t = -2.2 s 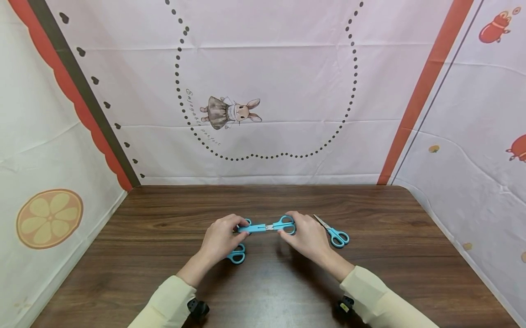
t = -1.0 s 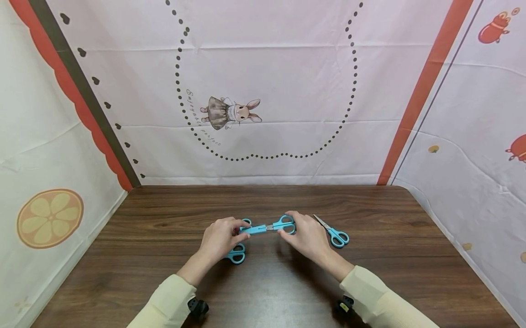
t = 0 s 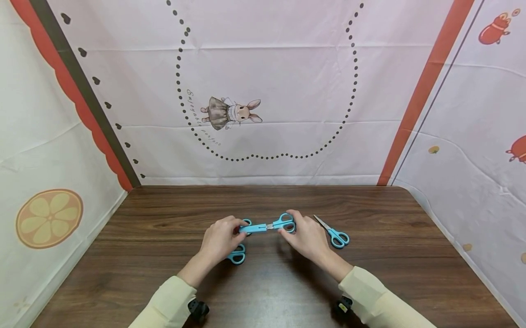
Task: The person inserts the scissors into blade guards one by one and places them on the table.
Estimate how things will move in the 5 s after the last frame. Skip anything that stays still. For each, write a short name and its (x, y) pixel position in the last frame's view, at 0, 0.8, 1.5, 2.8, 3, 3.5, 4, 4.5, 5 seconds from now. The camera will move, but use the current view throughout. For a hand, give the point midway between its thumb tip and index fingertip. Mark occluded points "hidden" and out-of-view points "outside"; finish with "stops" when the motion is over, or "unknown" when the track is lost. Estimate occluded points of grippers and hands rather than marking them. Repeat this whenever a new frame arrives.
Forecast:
left hand: (243, 232) (243, 231) (242, 234) (245, 233) (246, 232) (249, 233) (251, 233) stops

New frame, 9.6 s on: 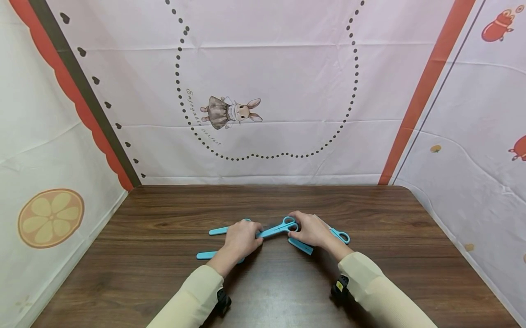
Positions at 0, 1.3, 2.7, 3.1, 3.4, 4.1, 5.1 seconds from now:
left hand: (260, 236) (259, 238) (259, 239) (257, 239) (258, 238) (266, 236) (284, 240)
right hand: (285, 226) (285, 226) (287, 225) (289, 225) (290, 224) (291, 227) (309, 226)

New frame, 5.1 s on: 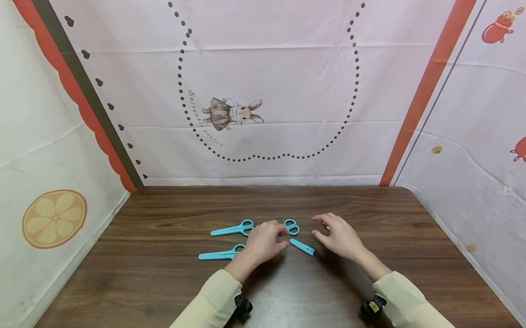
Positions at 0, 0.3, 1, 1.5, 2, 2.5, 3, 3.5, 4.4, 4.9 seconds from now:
left hand: (286, 241) (288, 243) (293, 241) (295, 242) (295, 244) (295, 246) (294, 247) (294, 246) (292, 244) (291, 242)
right hand: (310, 227) (316, 226) (332, 226) (338, 226) (339, 230) (336, 234) (334, 238) stops

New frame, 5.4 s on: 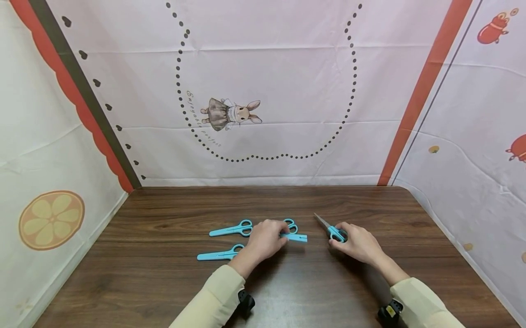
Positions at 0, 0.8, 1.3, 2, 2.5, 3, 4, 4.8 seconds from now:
blue-handled scissors: (331, 230) (325, 226) (318, 226) (308, 228) (302, 232) (296, 236) (291, 239) (289, 238)
blue blade guard: (294, 237) (277, 230) (266, 226) (257, 225) (254, 226) (254, 229) (257, 234) (258, 235)
left hand: (286, 237) (270, 231) (259, 228) (249, 227) (245, 228) (244, 230) (249, 235) (250, 237)
right hand: (330, 236) (325, 233) (318, 233) (309, 236) (304, 240) (299, 244) (294, 246) (291, 245)

